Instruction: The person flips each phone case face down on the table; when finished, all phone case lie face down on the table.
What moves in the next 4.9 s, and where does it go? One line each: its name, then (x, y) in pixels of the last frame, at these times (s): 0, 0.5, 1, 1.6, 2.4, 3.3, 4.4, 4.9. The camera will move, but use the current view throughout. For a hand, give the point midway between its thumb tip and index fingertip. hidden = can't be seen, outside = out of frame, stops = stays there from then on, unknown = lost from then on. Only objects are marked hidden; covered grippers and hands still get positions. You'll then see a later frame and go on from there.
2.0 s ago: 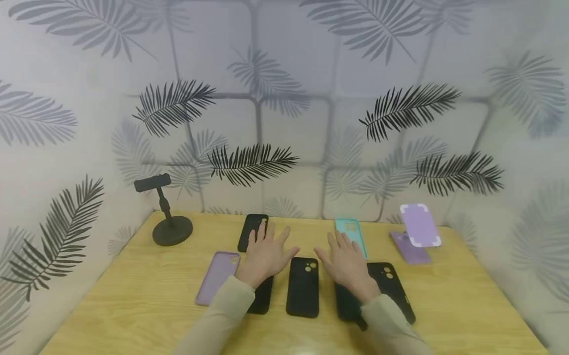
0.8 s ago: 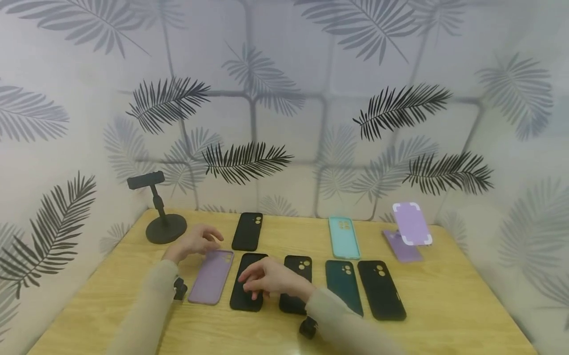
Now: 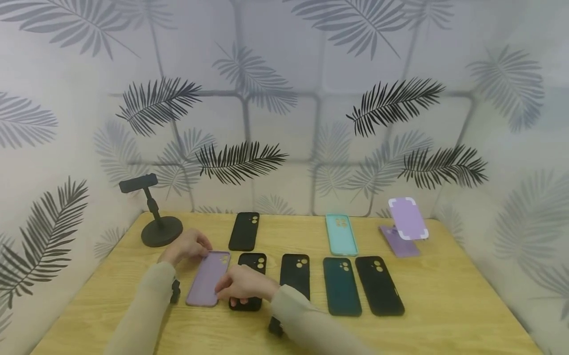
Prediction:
left hand: (216, 247) (219, 241) (222, 236) (227, 238) (224, 251) (223, 250) (241, 232) (243, 223)
right hand: (223, 285) (224, 284) (218, 275) (219, 268) (225, 264) (230, 265) (262, 238) (262, 238)

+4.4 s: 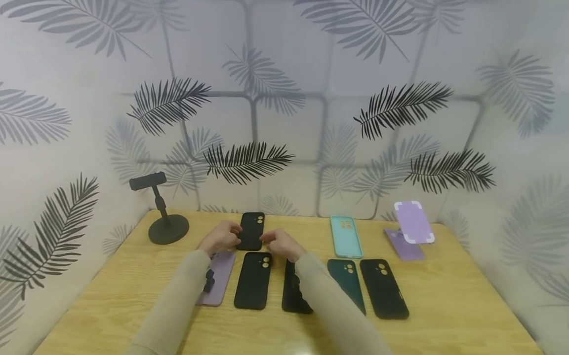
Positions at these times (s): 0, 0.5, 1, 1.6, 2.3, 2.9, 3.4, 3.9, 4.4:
left hand: (246, 232) (248, 223) (255, 216) (262, 224) (256, 229) (248, 226) (245, 224) (248, 230) (251, 244)
right hand: (267, 238) (267, 238) (260, 233) (263, 222) (270, 224) (268, 233) (268, 234) (272, 235) (275, 252)

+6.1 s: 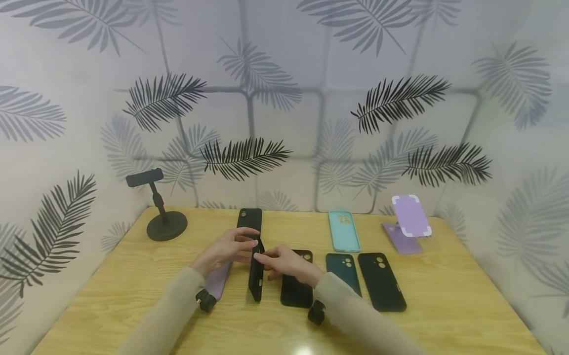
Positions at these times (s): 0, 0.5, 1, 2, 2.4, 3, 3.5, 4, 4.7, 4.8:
black phone case: (297, 280) (297, 280) (297, 280) (297, 280) (297, 280) (297, 280) (297, 280) (296, 278) (292, 269) (293, 269)
left hand: (261, 232) (261, 231) (265, 241) (258, 247) (255, 248) (261, 237) (280, 244) (291, 254) (290, 237) (292, 237)
right hand: (260, 251) (258, 249) (263, 246) (275, 248) (276, 251) (287, 245) (308, 250) (309, 254) (298, 249) (298, 248)

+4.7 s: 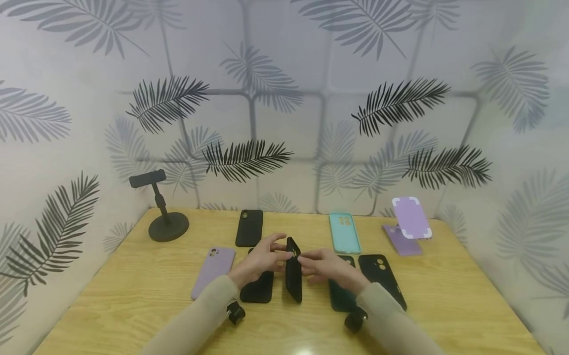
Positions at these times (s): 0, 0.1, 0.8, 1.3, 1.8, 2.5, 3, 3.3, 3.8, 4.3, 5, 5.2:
black phone case: (293, 270) (294, 269) (301, 270) (302, 273) (301, 275) stops
dark teal phone case: (342, 287) (342, 287) (342, 287) (342, 287) (342, 287) (342, 287) (342, 287) (342, 287) (345, 281) (339, 276) (336, 272) (339, 271)
left hand: (291, 238) (293, 238) (300, 245) (297, 248) (295, 247) (296, 244) (314, 251) (328, 261) (334, 262) (329, 256) (329, 247) (332, 247)
right hand: (299, 251) (299, 249) (299, 250) (310, 250) (311, 254) (320, 255) (347, 257) (351, 262) (350, 263) (342, 264) (333, 257) (332, 257)

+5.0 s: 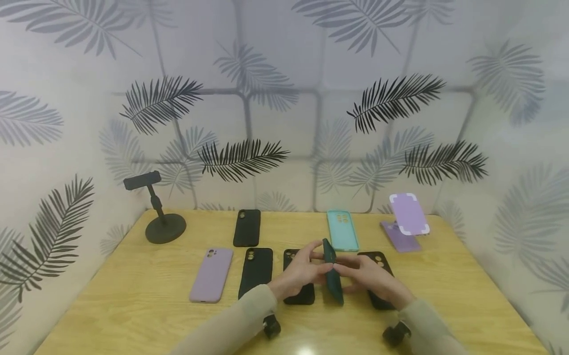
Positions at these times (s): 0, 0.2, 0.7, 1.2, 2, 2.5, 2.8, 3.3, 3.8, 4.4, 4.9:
left hand: (327, 246) (329, 246) (336, 258) (332, 260) (326, 259) (329, 241) (330, 230) (330, 230) (330, 229) (328, 226) (338, 222)
right hand: (330, 255) (330, 255) (341, 253) (349, 260) (350, 267) (347, 246) (347, 235) (349, 232) (347, 230) (341, 227) (339, 223)

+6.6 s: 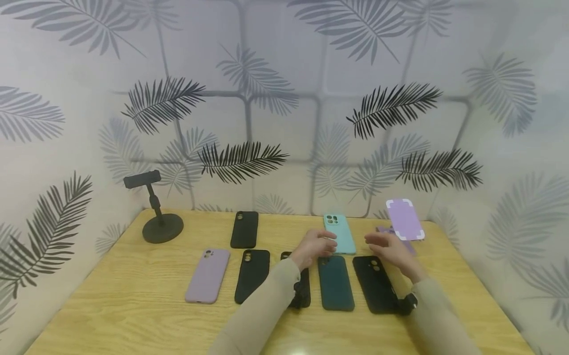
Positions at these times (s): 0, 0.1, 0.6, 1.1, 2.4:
left hand: (334, 236) (337, 239) (348, 254) (355, 259) (362, 260)
right hand: (361, 236) (363, 238) (373, 248) (376, 260) (368, 253)

